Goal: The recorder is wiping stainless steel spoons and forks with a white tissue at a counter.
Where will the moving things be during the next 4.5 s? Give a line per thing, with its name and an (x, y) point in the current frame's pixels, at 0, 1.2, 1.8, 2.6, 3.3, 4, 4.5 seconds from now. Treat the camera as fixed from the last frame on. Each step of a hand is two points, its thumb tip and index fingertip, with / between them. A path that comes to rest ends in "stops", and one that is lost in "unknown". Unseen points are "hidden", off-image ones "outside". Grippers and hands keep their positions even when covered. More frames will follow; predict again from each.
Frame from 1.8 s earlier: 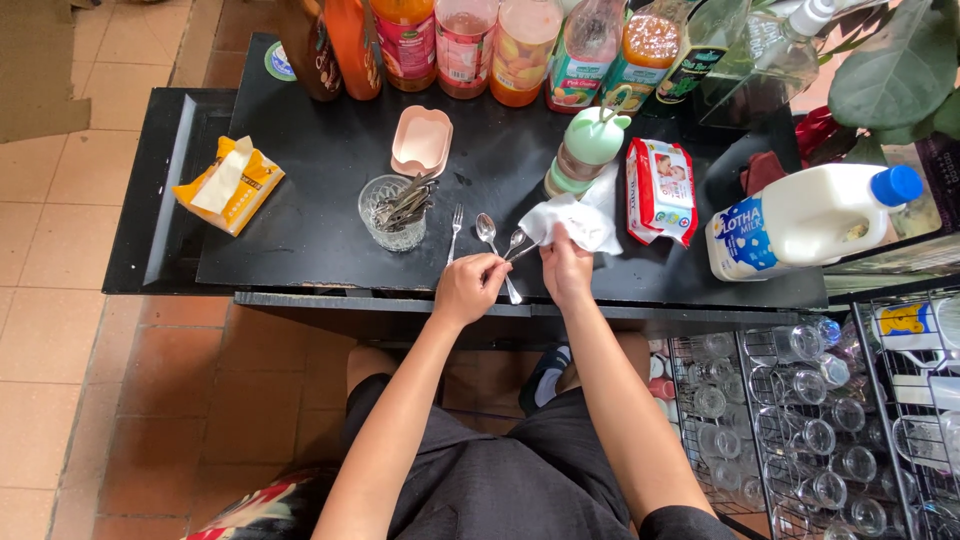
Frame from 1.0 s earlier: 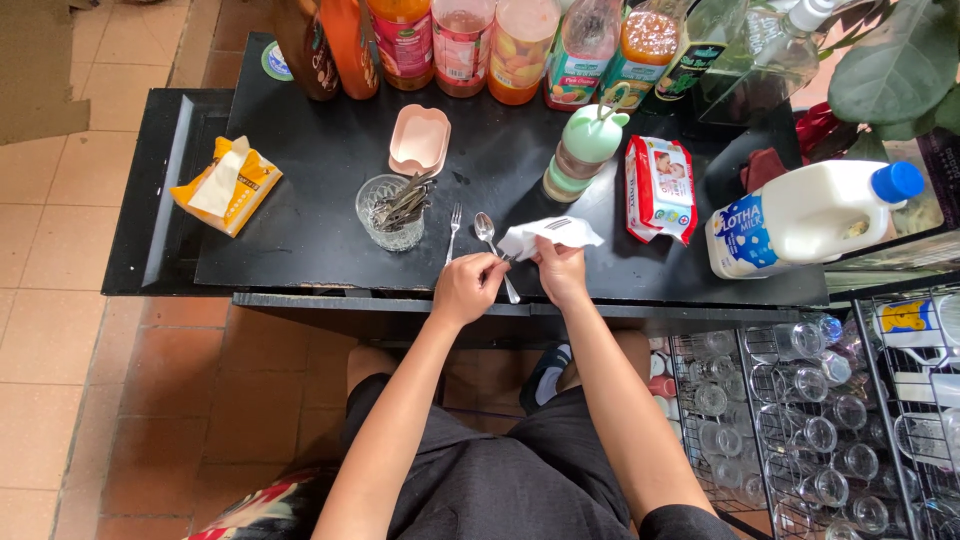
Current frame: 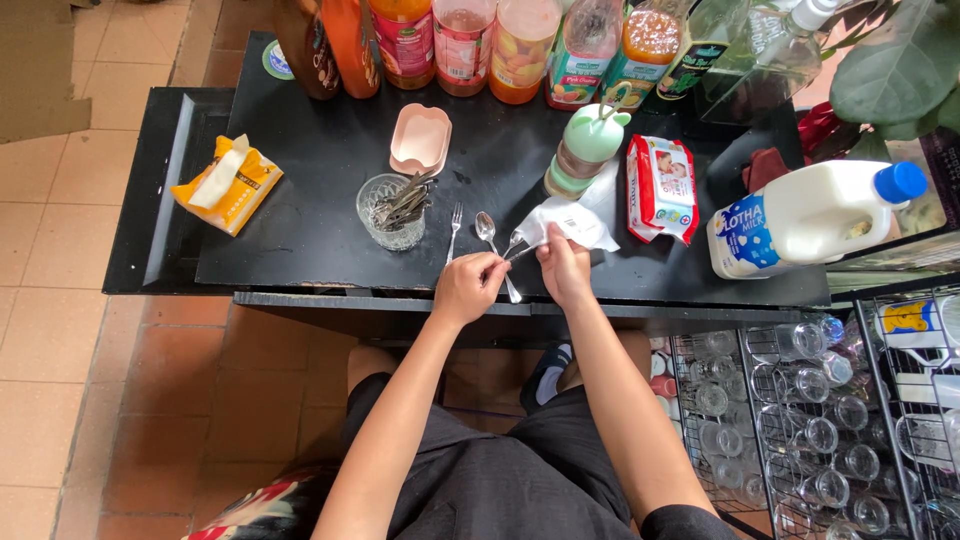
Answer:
white tissue: (567, 225) (569, 225) (535, 243) (543, 240) (528, 241) (529, 235) (537, 226)
small steel fork: (526, 249) (525, 249) (514, 251) (485, 243) (486, 234) stops
small steel fork: hidden hidden hidden hidden (400, 193) (505, 236) (512, 256)
left hand: (507, 264)/(500, 268) (505, 263)/(499, 268) (499, 265)/(496, 264) (484, 262)/(463, 285) (401, 189)/(399, 183) (468, 235)/(469, 243) (510, 262)/(505, 260)
right hand: (556, 225)/(555, 218) (557, 221)/(556, 214) (508, 256)/(503, 247) (543, 237)/(538, 237) (531, 244)/(531, 240) (539, 240)/(528, 221) (539, 233)/(539, 214)

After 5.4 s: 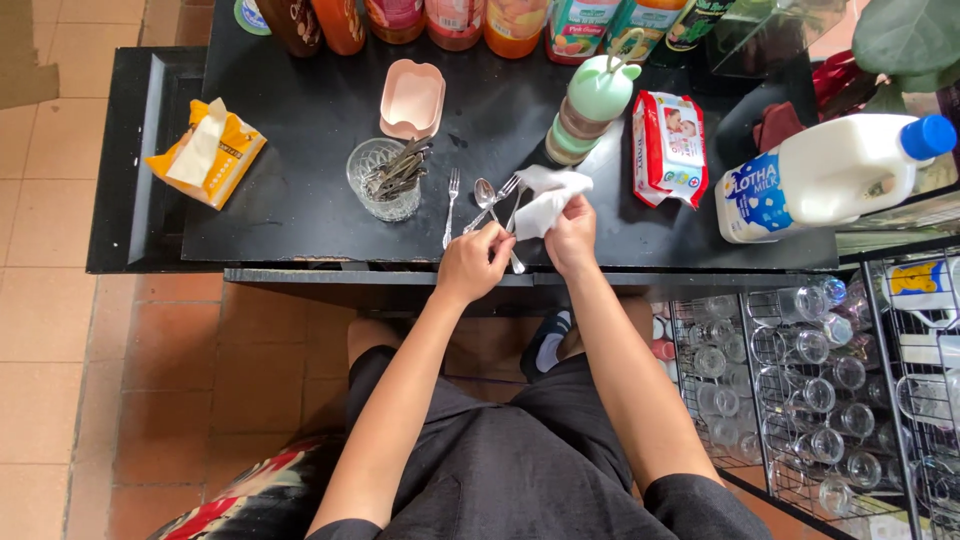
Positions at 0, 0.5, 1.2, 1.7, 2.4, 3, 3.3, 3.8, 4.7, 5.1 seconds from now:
white tissue: (547, 199) (552, 194) (566, 198) (555, 211) (558, 201) (549, 202) (542, 205) (542, 202) (536, 216) (539, 260)
small steel fork: (519, 233) (517, 230) (518, 217) (516, 226) (512, 224) (512, 225) (508, 230) (510, 226) (503, 239) (511, 280)
left hand: (513, 240)/(505, 242) (510, 239)/(502, 242) (504, 231)/(499, 231) (506, 235)/(499, 235) (501, 238)/(495, 239) (501, 239)/(495, 243) (502, 243)/(495, 247) (503, 241)/(495, 244) (498, 250)/(491, 254) (508, 288)/(501, 293)
right hand: (547, 198)/(550, 187) (549, 194)/(551, 181) (557, 194)/(553, 188) (549, 198)/(547, 181) (546, 194)/(543, 188) (534, 200)/(534, 186) (527, 203)/(530, 186) (529, 197)/(527, 184) (521, 212)/(524, 201) (522, 257)/(530, 236)

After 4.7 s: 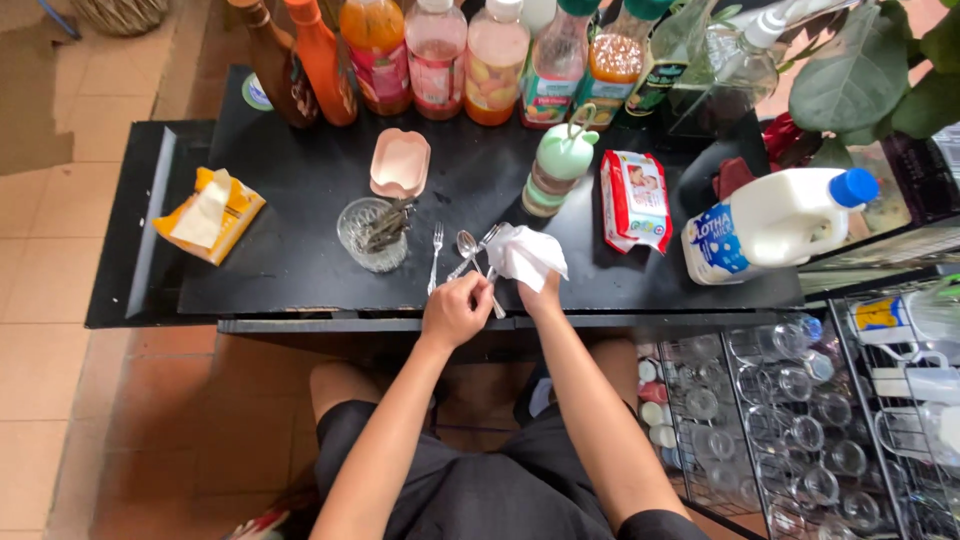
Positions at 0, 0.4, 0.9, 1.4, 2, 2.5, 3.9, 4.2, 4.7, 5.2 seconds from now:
white tissue: (526, 255) (531, 297) (530, 348) (519, 382) (517, 372) (525, 368) (498, 383) (493, 379) (514, 375) (504, 372)
small steel fork: (495, 276) (504, 315) (493, 366) (483, 389) (478, 389) (477, 385) (467, 389) (472, 394) stops
left hand: (491, 287)/(484, 291) (501, 323)/(494, 327) (483, 375)/(482, 375) (471, 404)/(475, 404) (472, 408)/(479, 409) (468, 404)/(477, 402) (469, 409)/(472, 413) (470, 410)/(467, 423) (470, 410)/(471, 423) (469, 402)/(469, 417)
right hand: (512, 251)/(515, 242) (514, 294)/(521, 274) (510, 351)/(513, 336) (498, 382)/(493, 380) (505, 375)/(505, 357) (511, 371)/(512, 356) (493, 394)/(486, 384) (488, 385)/(483, 381) (501, 377)/(501, 370) (502, 372)/(494, 363)

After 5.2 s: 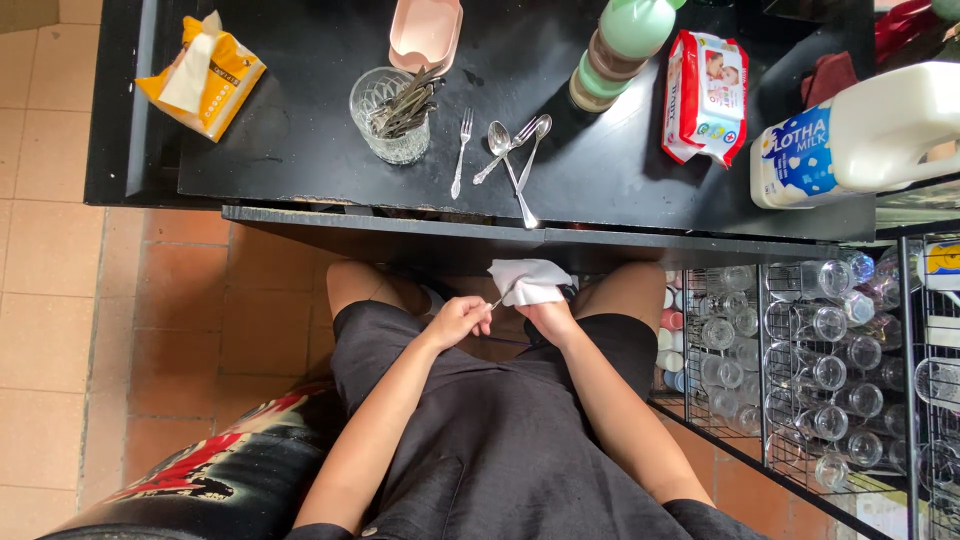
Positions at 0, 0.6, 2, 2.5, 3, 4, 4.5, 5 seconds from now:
white tissue: (530, 280) (527, 280) (534, 274) (560, 284) (600, 195) (525, 138) (558, 148) (583, 114)
small steel fork: (499, 300) (503, 299) (505, 299) (523, 310) (549, 214) (492, 179) (523, 140) (539, 117)
left hand: (490, 307)/(490, 323) (490, 313)/(494, 311) (494, 319)/(496, 319) (507, 329)/(514, 333) (537, 219)/(536, 214) (515, 201)/(516, 196) (514, 162)/(508, 193) (520, 136)/(500, 162)
right hand: (527, 280)/(519, 270) (521, 288)/(513, 283) (532, 275)/(525, 269) (558, 288)/(549, 287) (600, 179)/(590, 166) (513, 164)/(516, 142) (556, 147)/(552, 143) (564, 123)/(561, 120)

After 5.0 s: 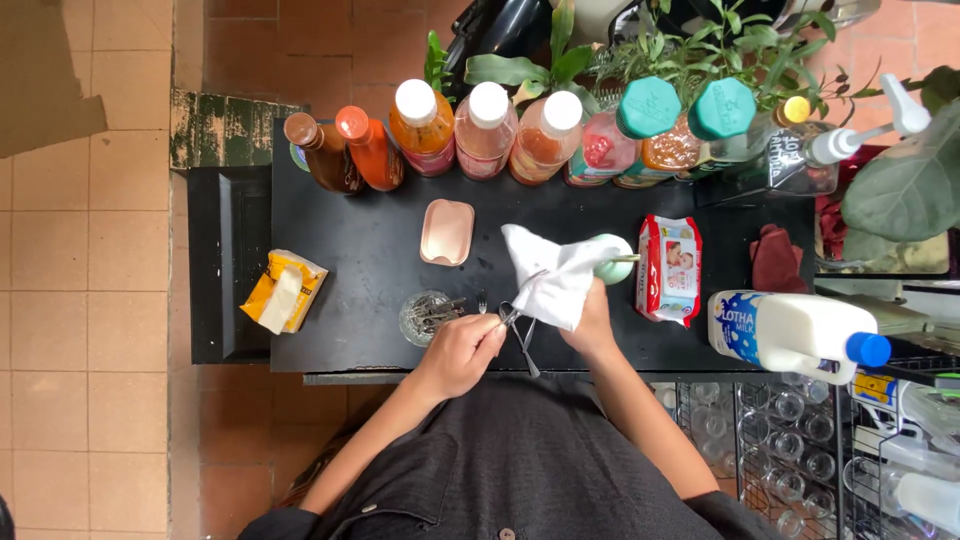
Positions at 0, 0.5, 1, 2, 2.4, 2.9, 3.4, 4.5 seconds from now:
white tissue: (555, 278) (547, 278) (553, 280) (530, 275) (562, 266) (525, 273) (559, 266) (556, 264)
small steel fork: (518, 303) (515, 322) (514, 327) (500, 319) (510, 311) (502, 315) (510, 305) (507, 303)
left hand: (502, 328)/(487, 341) (507, 335)/(499, 353) (503, 339)/(503, 354) (495, 323)/(497, 338) (498, 328)/(506, 343) (495, 325)/(503, 342) (499, 318)/(505, 337) (494, 314)/(498, 332)
right hand: (539, 289)/(537, 279) (533, 293)/(531, 274) (535, 297)/(535, 285) (518, 294)/(512, 282) (542, 285)/(543, 268) (525, 297)/(512, 301) (546, 280)/(546, 253) (543, 272)/(541, 262)

